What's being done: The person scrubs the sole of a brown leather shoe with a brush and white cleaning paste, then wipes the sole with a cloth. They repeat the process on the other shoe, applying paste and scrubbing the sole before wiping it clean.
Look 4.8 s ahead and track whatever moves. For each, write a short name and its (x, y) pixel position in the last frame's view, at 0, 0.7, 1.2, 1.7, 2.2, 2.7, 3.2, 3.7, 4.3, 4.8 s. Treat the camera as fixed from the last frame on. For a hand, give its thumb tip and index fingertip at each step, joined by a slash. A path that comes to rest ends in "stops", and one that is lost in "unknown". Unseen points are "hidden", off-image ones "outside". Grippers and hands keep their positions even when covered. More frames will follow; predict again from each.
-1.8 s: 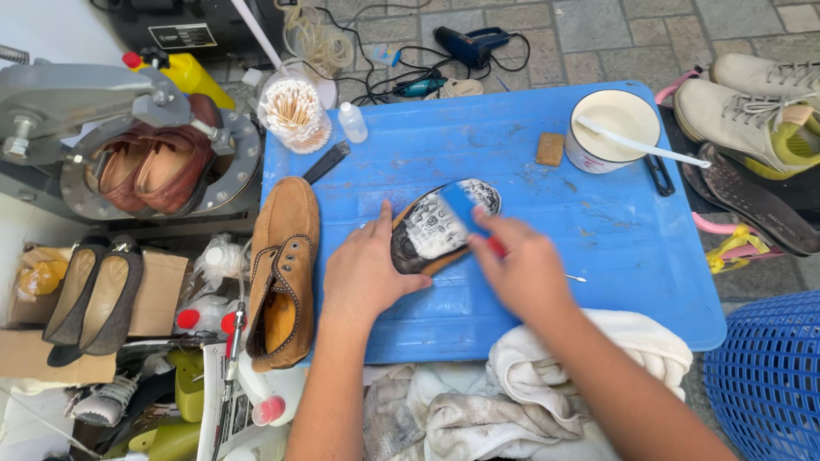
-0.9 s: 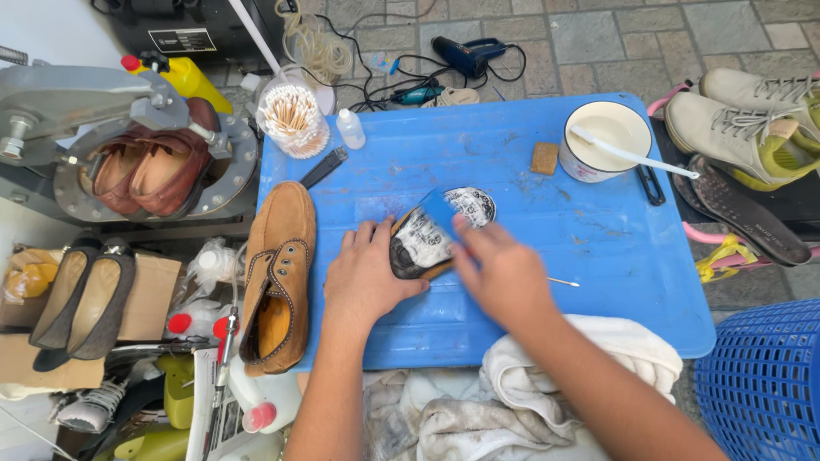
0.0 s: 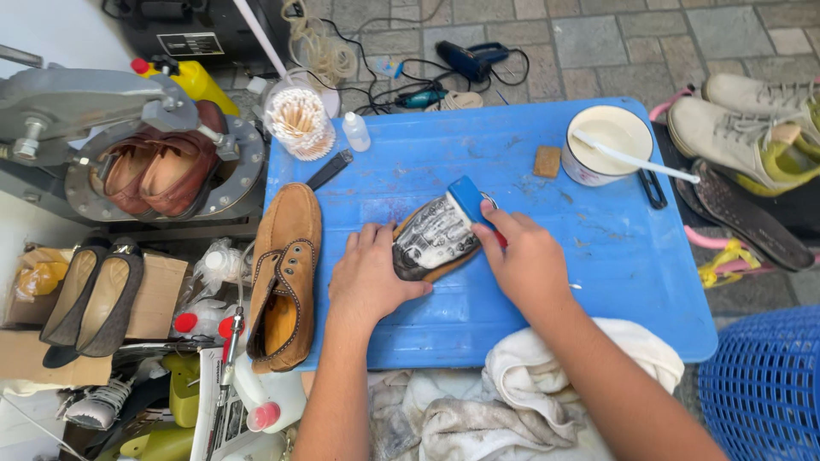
blue scrub brush with red handle: (474, 209) (485, 215) (432, 245) (466, 214) (447, 234) (501, 207) (464, 229) (499, 202) (499, 211) (481, 221)
left hand: (428, 294)/(389, 223) (429, 291)/(393, 227) (431, 290)/(403, 227) (432, 292)/(402, 234) (433, 292)/(397, 231) (432, 294)/(395, 232) (430, 294)/(396, 235) (431, 292)/(393, 231) (431, 294)/(396, 232) (431, 292)/(393, 216)
right hand: (476, 228)/(483, 206) (484, 239)/(493, 214) (442, 276)/(444, 246) (472, 241)/(477, 216) (456, 261)/(458, 232) (501, 224)/(510, 201) (469, 260)/(475, 232) (500, 219)/(509, 199) (500, 230)/(509, 207) (480, 246)/(490, 221)

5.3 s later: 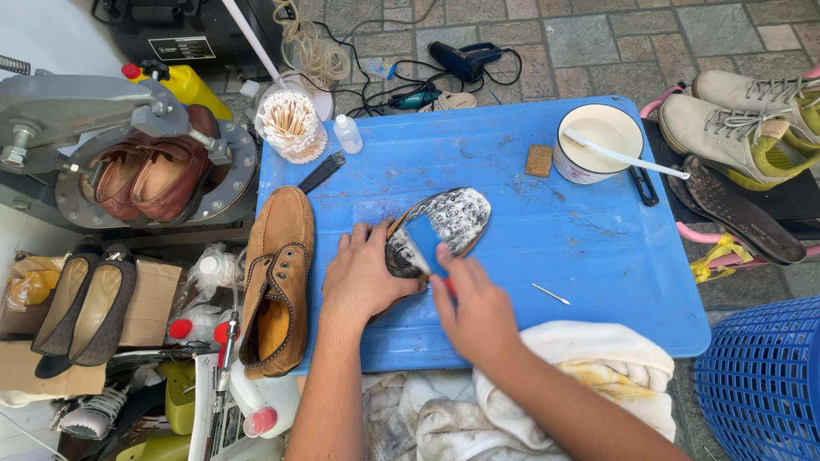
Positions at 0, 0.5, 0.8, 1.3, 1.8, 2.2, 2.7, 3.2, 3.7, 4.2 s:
blue scrub brush with red handle: (429, 248) (439, 240) (428, 249) (455, 226) (466, 210) (445, 216) (428, 234) (475, 198) (451, 218) (448, 218)
right hand: (434, 281)/(441, 246) (445, 271)/(451, 240) (433, 283)/(441, 250) (460, 254)/(463, 228) (469, 231)/(474, 210) (453, 240)/(456, 217) (440, 261)/(440, 236) (478, 216)/(483, 196) (457, 246)/(460, 224) (454, 240)/(456, 216)

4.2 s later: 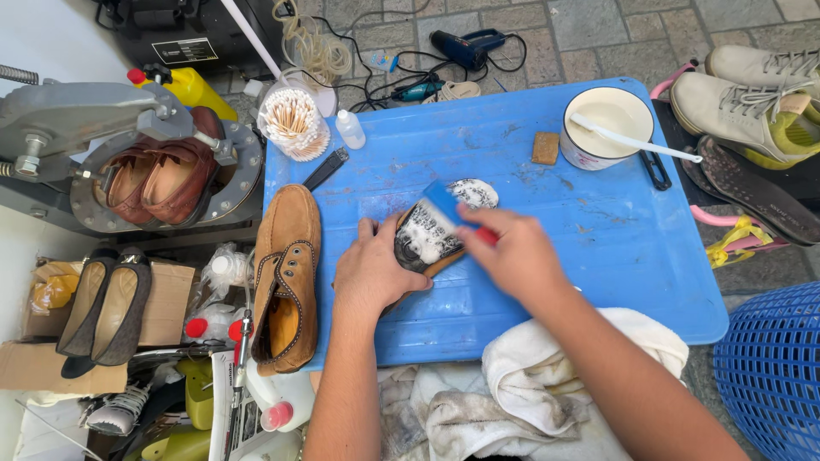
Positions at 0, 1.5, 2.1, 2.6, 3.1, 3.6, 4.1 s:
blue scrub brush with red handle: (451, 210) (469, 199) (497, 195) (452, 233) (462, 223) (487, 203) (452, 219)
left hand: (429, 292)/(400, 214) (430, 292)/(382, 213) (428, 293)/(384, 214) (426, 290)/(396, 216) stops
right hand: (458, 231)/(459, 208) (470, 219)/(477, 199) (501, 217)/(510, 198) (458, 262)/(463, 236) (468, 249)/(472, 223) (488, 225)/(496, 204) (456, 247)/(462, 223)

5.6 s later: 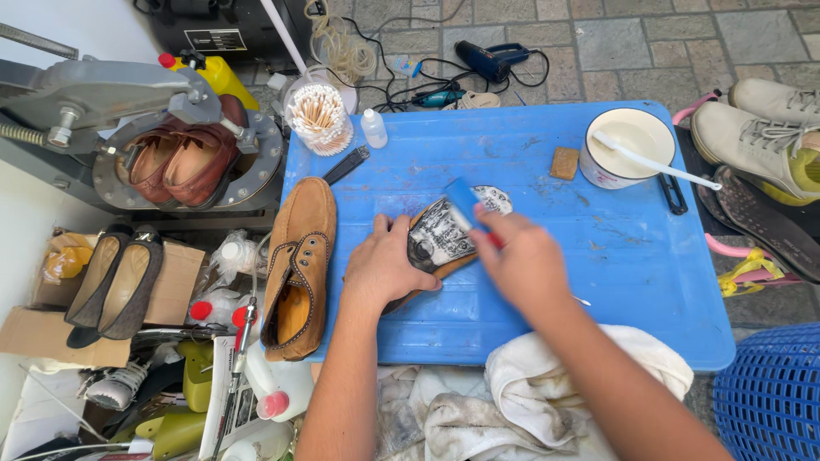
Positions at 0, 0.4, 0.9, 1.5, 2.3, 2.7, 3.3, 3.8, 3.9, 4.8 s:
blue scrub brush with red handle: (470, 210) (440, 225) (473, 207) (453, 229) (500, 200) (496, 203) (453, 244) (473, 229) (502, 203) (468, 225)
right hand: (473, 235)/(479, 212) (453, 253)/(453, 226) (478, 230)/(484, 205) (461, 256)/(466, 228) (499, 221)/(509, 202) (497, 222)/(509, 204) (460, 274)/(467, 249) (478, 251)/(484, 227) (502, 222)/(513, 204) (473, 250)/(479, 226)

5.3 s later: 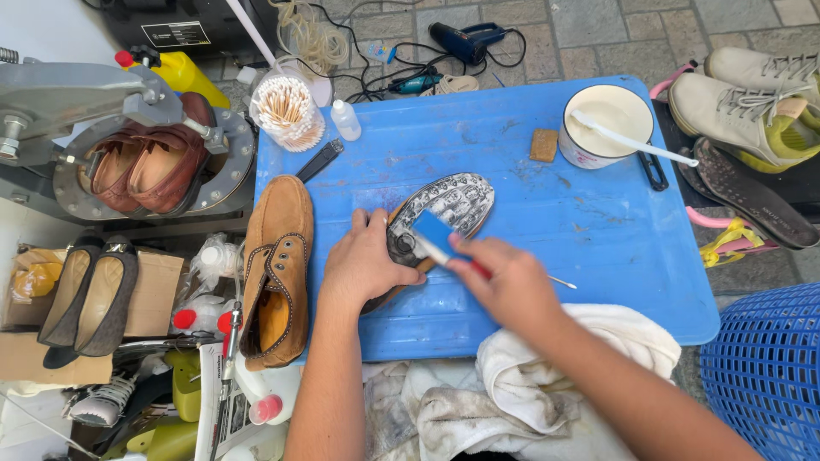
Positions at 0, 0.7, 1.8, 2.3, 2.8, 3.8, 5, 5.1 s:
blue scrub brush with red handle: (442, 242) (438, 219) (466, 220) (483, 201) (468, 210) (494, 199) (472, 200) (447, 211)
right hand: (455, 269)/(455, 242) (443, 247)/(447, 220) (472, 241)/(480, 216) (486, 222)/(496, 204) (473, 234)/(481, 211) (497, 217)/(504, 196) (475, 220)/(485, 199) (451, 234)/(457, 210)

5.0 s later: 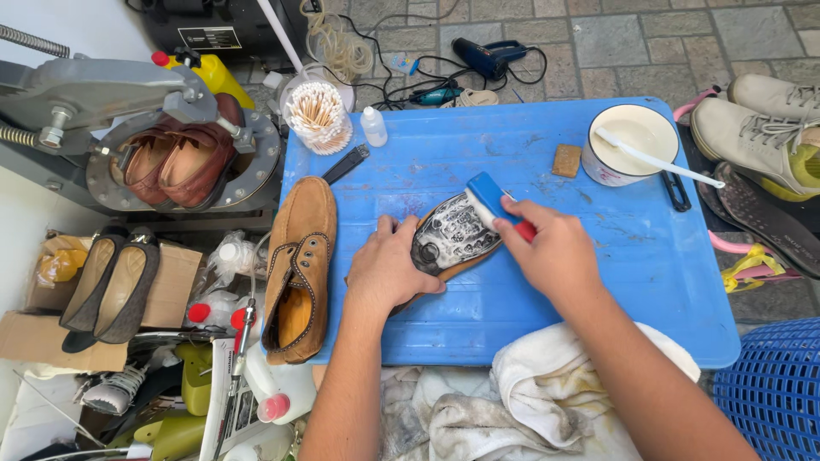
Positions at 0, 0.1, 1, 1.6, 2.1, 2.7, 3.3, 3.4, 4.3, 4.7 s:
blue scrub brush with red handle: (495, 205) (470, 215) (501, 199) (466, 243) (509, 207) (466, 243) (503, 212) (479, 222) (504, 208) (515, 200)
right hand: (497, 225)/(508, 204) (473, 238)/(479, 214) (509, 221)/(517, 199) (479, 270)/(480, 243) (514, 230)/(525, 209) (468, 271)/(476, 246) (503, 231)/(514, 211) (483, 249)/(491, 225) (510, 232)/(517, 210) (530, 212)/(529, 201)

